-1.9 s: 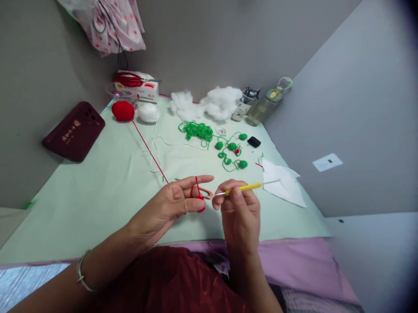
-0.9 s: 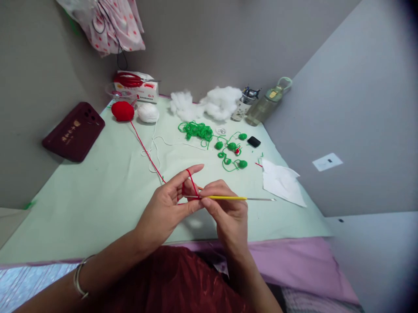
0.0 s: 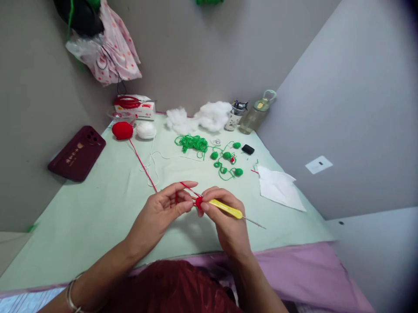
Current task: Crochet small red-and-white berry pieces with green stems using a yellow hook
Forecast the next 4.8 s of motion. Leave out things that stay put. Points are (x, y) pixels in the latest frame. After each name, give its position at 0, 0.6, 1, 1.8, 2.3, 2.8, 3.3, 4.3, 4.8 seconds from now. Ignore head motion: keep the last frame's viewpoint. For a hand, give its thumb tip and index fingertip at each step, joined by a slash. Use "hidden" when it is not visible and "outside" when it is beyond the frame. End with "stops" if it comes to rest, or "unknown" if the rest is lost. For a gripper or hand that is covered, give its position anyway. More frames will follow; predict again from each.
yellow crochet hook: (225, 208) (221, 212) (224, 217) (215, 191) (199, 182) (191, 188) (171, 182) (167, 177) (165, 183)
small red crochet piece: (199, 203) (196, 200) (198, 204) (193, 184) (190, 169) (182, 171) (179, 170) (176, 168) (178, 171)
left hand: (196, 200)/(198, 186) (193, 202)/(190, 213) (185, 200)/(181, 217) (191, 176)/(187, 191) (193, 169)/(187, 178) (189, 169)/(183, 174) (177, 170)/(175, 172) (174, 165)/(171, 171) (178, 167)/(172, 176)
right hand: (200, 204)/(204, 204) (193, 206)/(200, 207) (196, 208)/(204, 211) (193, 191)/(199, 188) (191, 176)/(192, 173) (187, 174)/(184, 178) (191, 173)/(184, 168) (187, 172)/(189, 174) (182, 171)/(185, 176)

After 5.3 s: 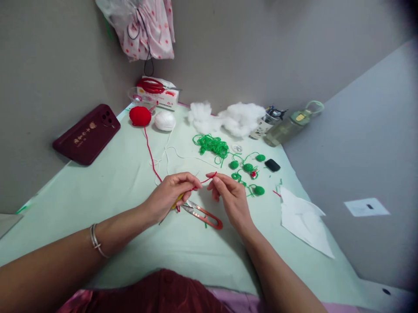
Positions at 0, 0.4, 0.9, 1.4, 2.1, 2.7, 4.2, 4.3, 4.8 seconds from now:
yellow crochet hook: (178, 200) (181, 202) (179, 200) (187, 191) (186, 191) (184, 191) hidden hidden hidden
small red crochet piece: (195, 188) (198, 188) (199, 180) (198, 187) (196, 184) (204, 191) stops
left hand: (197, 184)/(200, 189) (198, 186)/(202, 190) (203, 186)/(198, 193) (197, 198)/(194, 195) (197, 194)/(194, 191) (202, 190)/(200, 192) (203, 185)/(199, 188) stops
right hand: (213, 176)/(205, 179) (211, 178)/(212, 181) (202, 200)/(190, 196) (203, 197)/(193, 193) (203, 195)/(192, 195) (204, 186)/(207, 182) (205, 190)/(203, 187) stops

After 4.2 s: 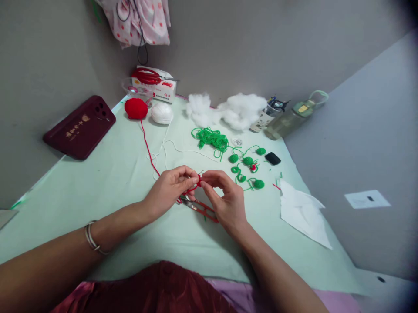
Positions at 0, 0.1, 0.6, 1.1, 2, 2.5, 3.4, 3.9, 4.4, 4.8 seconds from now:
yellow crochet hook: hidden hidden hidden hidden (183, 181) (181, 193) (180, 195) (182, 195) (179, 195) (177, 197)
right hand: (203, 183)/(201, 180) (204, 182)/(202, 181) (202, 182)/(200, 182) (201, 183)/(199, 185) (199, 185)/(196, 185) (201, 183)/(200, 186) (202, 185)/(204, 188) (199, 184)/(201, 187) (208, 178)/(209, 185) (212, 174)/(211, 180)

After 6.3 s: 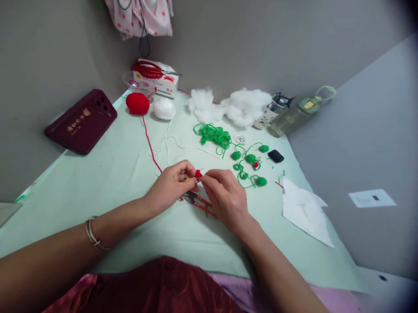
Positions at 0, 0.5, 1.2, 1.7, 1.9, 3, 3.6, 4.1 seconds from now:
yellow crochet hook: (187, 181) (185, 184) (182, 182) (183, 184) (186, 183) (179, 197) (175, 200) (171, 196)
small red crochet piece: (199, 175) (200, 182) (202, 184) (200, 182) (200, 181) (202, 176) (199, 176) (196, 173)
left hand: (201, 181)/(195, 179) (199, 183)/(196, 181) (199, 182)/(200, 185) (196, 181)/(198, 184) (199, 182)/(197, 184) (202, 179)/(196, 182) (204, 180)/(200, 180) (198, 173)/(192, 178)
right hand: (208, 182)/(198, 180) (206, 180)/(197, 181) (205, 181)/(200, 184) (204, 182)/(196, 182) (205, 183)/(197, 180) (206, 177)/(206, 182) (203, 179)/(203, 183) (209, 179)/(210, 182)

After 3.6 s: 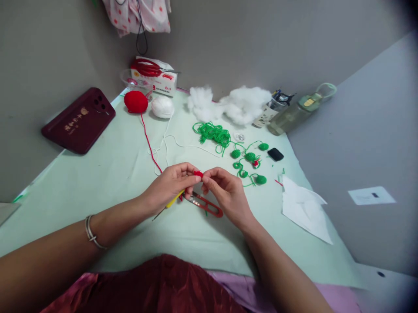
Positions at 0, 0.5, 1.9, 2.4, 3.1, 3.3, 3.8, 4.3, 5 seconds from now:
small red crochet piece: (199, 175) (196, 172) (199, 178) (198, 175) (198, 180) (197, 183) (193, 177) (194, 179) (197, 180)
left hand: (204, 178)/(199, 179) (197, 172)/(192, 177) (203, 177)/(195, 183) (199, 173)/(192, 178) (201, 176)/(193, 182) (202, 178)/(193, 182) (195, 173)/(188, 176) (195, 180)/(201, 183) (200, 181)/(195, 179)
right hand: (202, 178)/(203, 182) (209, 178)/(210, 181) (200, 179)/(202, 189) (215, 170)/(215, 179) (206, 180)/(198, 179) (205, 181)/(197, 181) (213, 176)/(208, 180) (216, 172)/(217, 180) (205, 182)/(200, 184)

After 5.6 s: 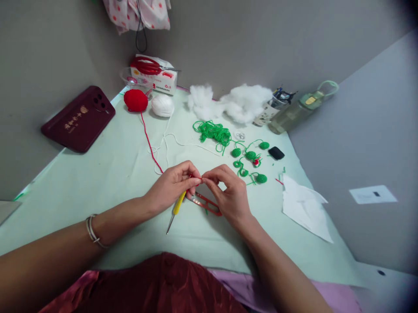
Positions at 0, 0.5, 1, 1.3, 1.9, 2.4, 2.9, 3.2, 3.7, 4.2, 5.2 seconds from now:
yellow crochet hook: (179, 201) (178, 201) (180, 200) (180, 202) (184, 200) (181, 199) (181, 200) (175, 192) (164, 186) (166, 185) (170, 193)
small red crochet piece: (199, 180) (198, 181) (198, 181) (199, 179) (196, 178) (196, 179) (195, 181) (189, 173) (183, 166) (182, 164) (189, 175)
orange thread snips: (203, 201) (203, 201) (203, 201) (203, 201) (203, 201) (203, 201) (203, 201) (203, 201) (197, 195) (201, 187) (211, 179)
left hand: (203, 180)/(198, 181) (203, 181)/(198, 180) (203, 175)/(198, 181) (204, 175)/(200, 183) (200, 175)/(191, 177) (195, 175)/(196, 176) (199, 176)/(193, 174) (194, 169)/(188, 161) (186, 162)/(182, 153) (186, 161)/(182, 151) (193, 169)/(191, 163)
right hand: (204, 178)/(202, 182) (203, 178)/(201, 182) (201, 180)/(200, 184) (200, 181)/(200, 183) (205, 178)/(208, 186) (200, 181)/(204, 187) (203, 183)/(206, 188) (211, 175)/(212, 181) (198, 199)/(196, 193) (206, 187)/(200, 192) (197, 182)/(200, 178)

